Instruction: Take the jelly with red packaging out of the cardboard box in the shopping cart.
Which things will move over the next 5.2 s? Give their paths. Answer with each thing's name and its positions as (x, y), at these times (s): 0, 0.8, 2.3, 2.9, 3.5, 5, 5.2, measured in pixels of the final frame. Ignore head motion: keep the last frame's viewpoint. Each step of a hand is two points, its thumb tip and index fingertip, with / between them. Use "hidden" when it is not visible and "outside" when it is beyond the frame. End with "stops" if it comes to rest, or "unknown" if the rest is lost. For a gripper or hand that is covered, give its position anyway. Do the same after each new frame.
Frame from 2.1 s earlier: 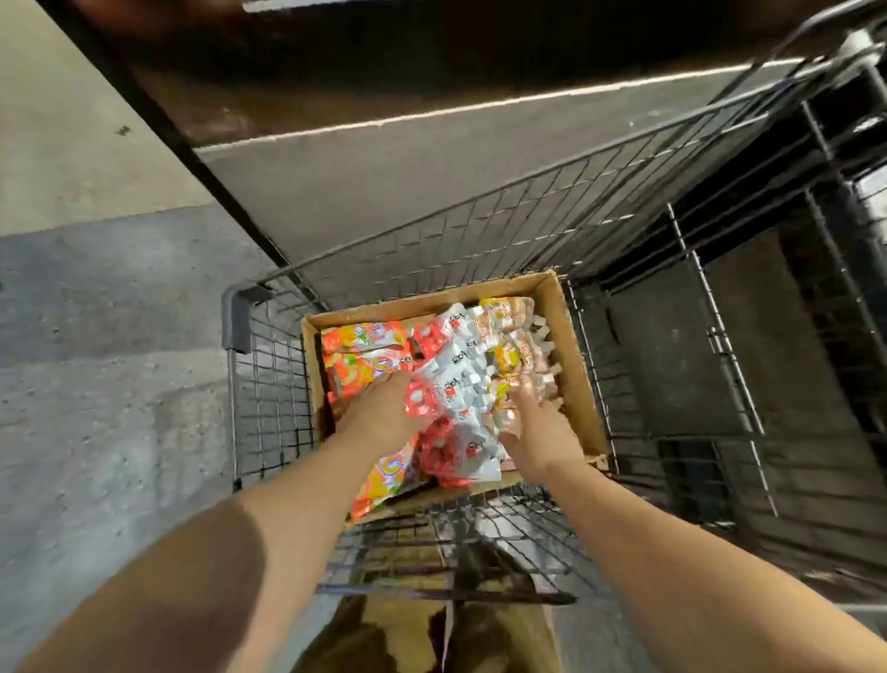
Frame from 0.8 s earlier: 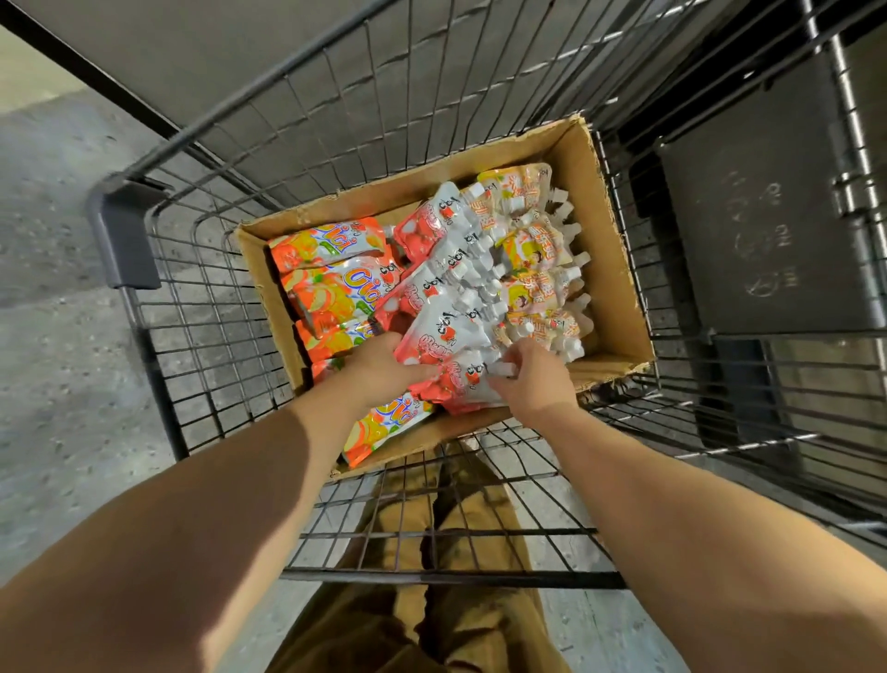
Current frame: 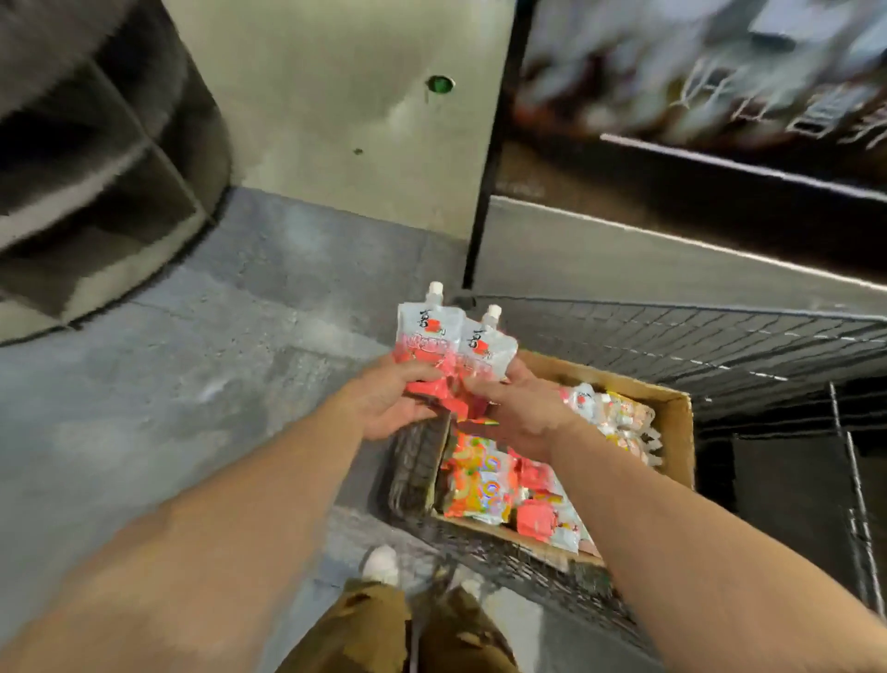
red and white jelly pouch: (427, 344) hidden outside outside outside outside outside
red and white jelly pouch: (481, 365) outside outside outside outside outside outside
left hand: (441, 384)/(455, 365) outside outside outside outside outside outside
right hand: (459, 384)/(460, 363) outside outside outside outside outside outside

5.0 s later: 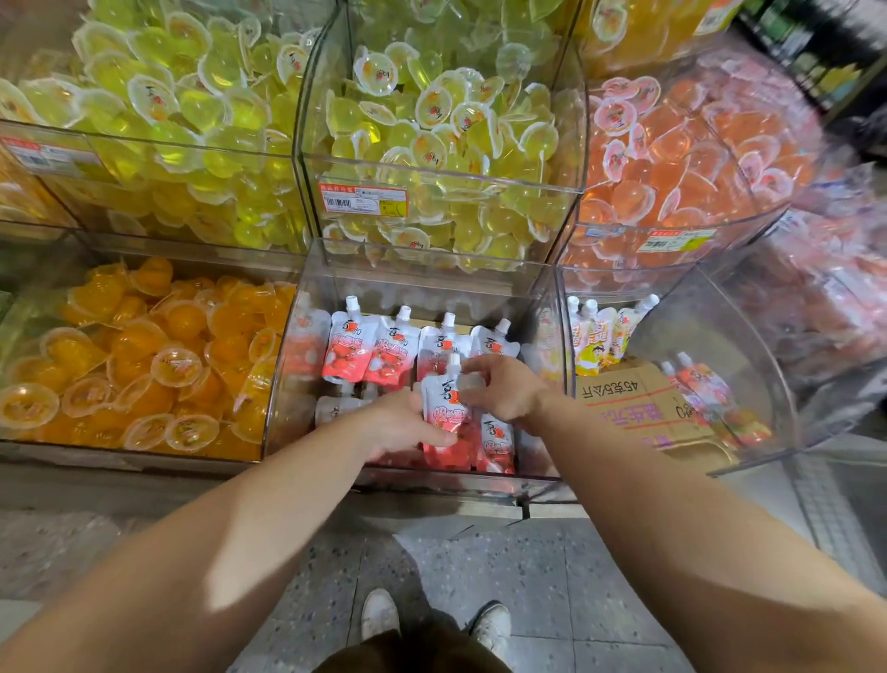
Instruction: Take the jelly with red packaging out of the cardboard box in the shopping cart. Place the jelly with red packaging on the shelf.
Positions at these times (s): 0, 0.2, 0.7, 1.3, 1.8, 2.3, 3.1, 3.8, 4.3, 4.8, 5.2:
red and white jelly pouch: (448, 418) (432, 435) (425, 441) (420, 440) (438, 445) hidden hidden hidden hidden hidden hidden
red and white jelly pouch: (493, 441) (477, 429) (474, 437) (465, 433) (506, 450) hidden hidden hidden hidden hidden hidden
left hand: (458, 444)/(451, 428) (434, 443)/(428, 434) (422, 440)/(454, 402) (425, 448)/(448, 402) (542, 315)/(534, 282) outside outside outside outside outside outside
right hand: (459, 396)/(461, 372) (483, 402)/(473, 386) (466, 433)/(469, 385) (469, 460)/(470, 385) (601, 331)/(594, 295) outside outside outside outside outside outside

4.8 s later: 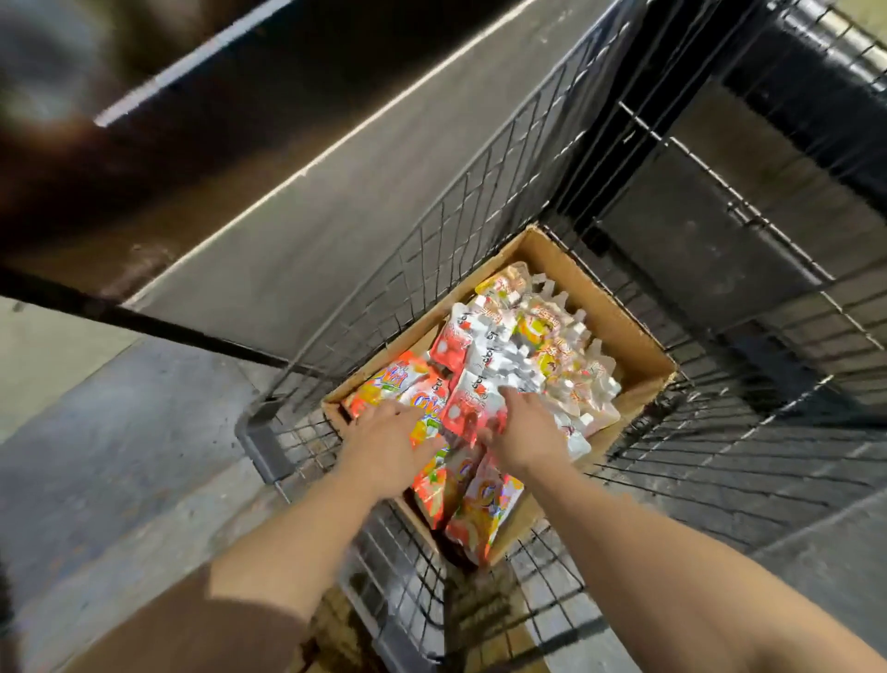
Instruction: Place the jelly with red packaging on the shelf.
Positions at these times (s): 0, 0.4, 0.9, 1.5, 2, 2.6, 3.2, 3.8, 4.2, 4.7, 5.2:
red and white jelly pouch: hidden hidden (432, 421) (391, 444) outside hidden hidden hidden hidden hidden hidden
red and white jelly pouch: (475, 402) (472, 402) (508, 402) (444, 435) outside hidden hidden hidden hidden hidden hidden
left hand: (441, 437)/(422, 409) (448, 421)/(425, 392) (453, 439)/(444, 418) (422, 464)/(412, 444) outside unknown
right hand: (481, 433)/(501, 388) (492, 407)/(507, 388) (512, 407)/(535, 394) (441, 439)/(449, 430) outside unknown

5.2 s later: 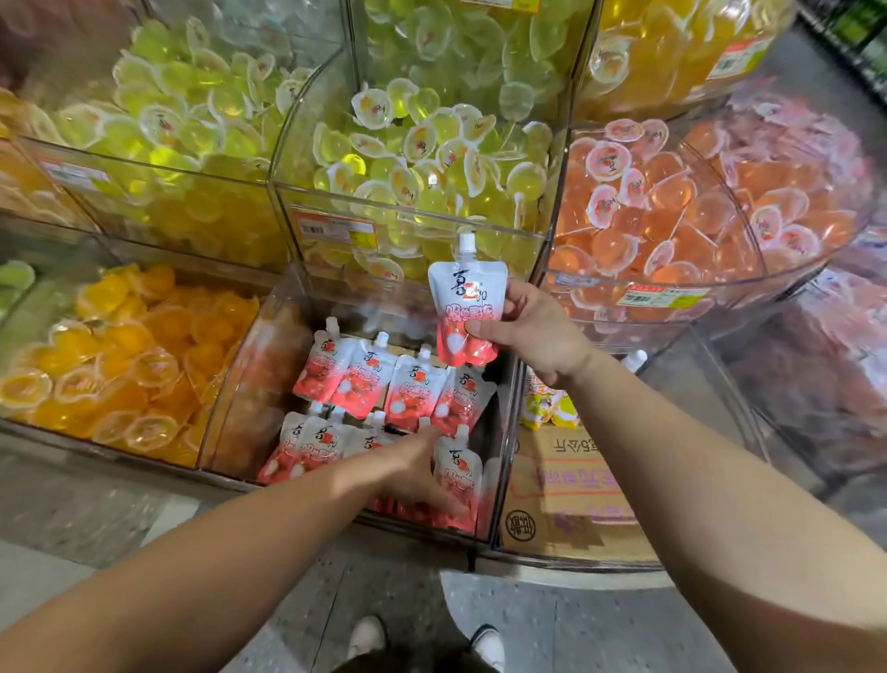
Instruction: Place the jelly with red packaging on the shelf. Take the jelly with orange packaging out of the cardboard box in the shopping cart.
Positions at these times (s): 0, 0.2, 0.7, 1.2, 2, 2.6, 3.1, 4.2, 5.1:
red and white jelly pouch: (467, 309) (467, 310) (455, 320) (425, 470) (415, 400) (467, 403) (467, 403) hidden hidden
left hand: (467, 510)/(444, 428) (450, 511)/(456, 438) (432, 401)/(428, 365) (434, 482)/(410, 474) (420, 411)/(414, 398) (459, 397)/(440, 375) (423, 367)/(402, 344) outside outside
right hand: (468, 331)/(469, 301) (468, 330)/(468, 303) (457, 339)/(454, 310) (452, 348)/(454, 336) (457, 345)/(454, 330) (459, 342)/(459, 323) (483, 385)/(493, 355) outside outside

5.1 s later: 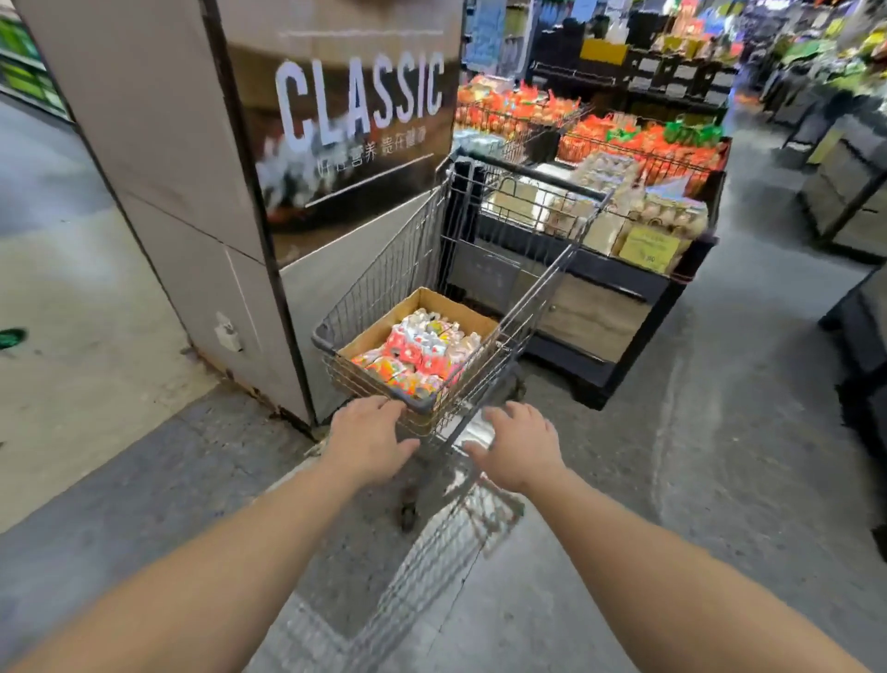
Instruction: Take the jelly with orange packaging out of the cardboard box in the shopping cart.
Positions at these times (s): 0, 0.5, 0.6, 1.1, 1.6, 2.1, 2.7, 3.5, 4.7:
red and white jelly pouch: hidden (455, 371) (455, 371) (455, 371) (455, 373) (425, 355) (397, 375) (377, 336) hidden
red and white jelly pouch: hidden (432, 358) (432, 358) (432, 358) (432, 358) (432, 358) (428, 356) (399, 311) hidden
left hand: (420, 438)/(400, 402) (383, 330)/(366, 325) (388, 330)/(373, 324) (425, 337)/(406, 333) (433, 356)/(416, 357) (433, 353)/(424, 355) (408, 358)/(403, 363) (393, 328)/(388, 325) unknown
right hand: (463, 438)/(484, 405) (431, 325)/(442, 311) (432, 325)/(441, 311) (461, 334)/(461, 324) (466, 354)/(469, 353) (431, 334)/(426, 330) (431, 353)/(438, 347) (396, 306)/(406, 306) unknown

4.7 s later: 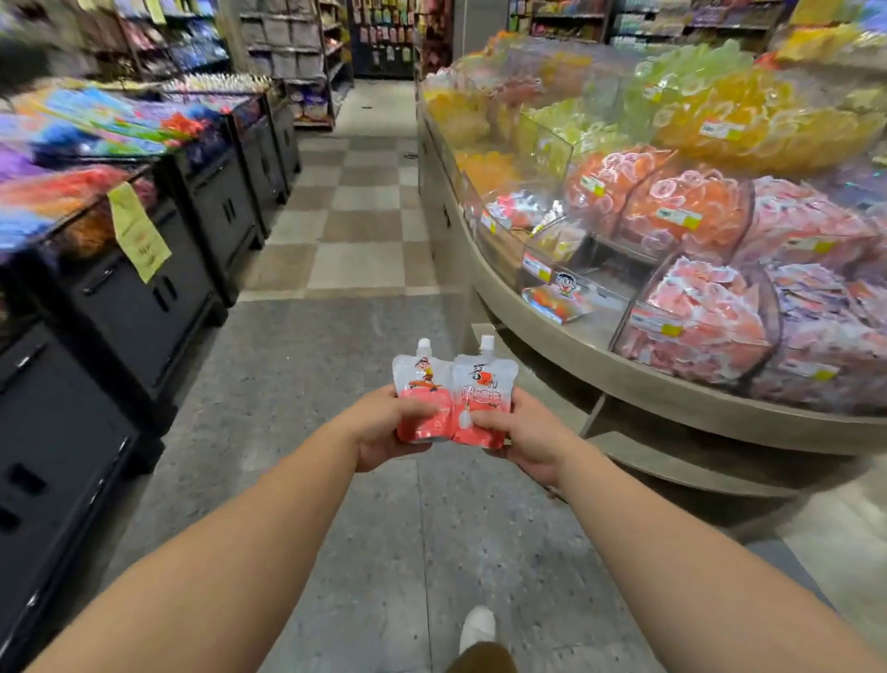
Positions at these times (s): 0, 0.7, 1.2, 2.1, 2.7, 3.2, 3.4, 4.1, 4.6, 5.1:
red and white jelly pouch: (423, 397) (400, 219) (443, 176) (499, 177) (500, 183) (512, 185) (512, 196) stops
red and white jelly pouch: (482, 400) (431, 224) (471, 184) (518, 214) (518, 213) (518, 204) (524, 211) stops
left hand: (438, 410)/(440, 393) (409, 217)/(413, 215) (451, 175)/(454, 178) (499, 178)/(502, 183) (498, 186)/(502, 188) (498, 193)/(518, 191) (502, 202)/(516, 200) (504, 206)/(518, 203) (504, 192)/(522, 185) (498, 197)/(520, 192)
right hand: (467, 421)/(468, 396) (421, 225)/(421, 219) (457, 181)/(460, 178) (510, 203)/(514, 209) (513, 202)/(519, 208) (508, 192)/(507, 199) (518, 201)/(525, 203) (521, 210)/(521, 211) (506, 193)/(531, 193) (498, 202)/(514, 205)

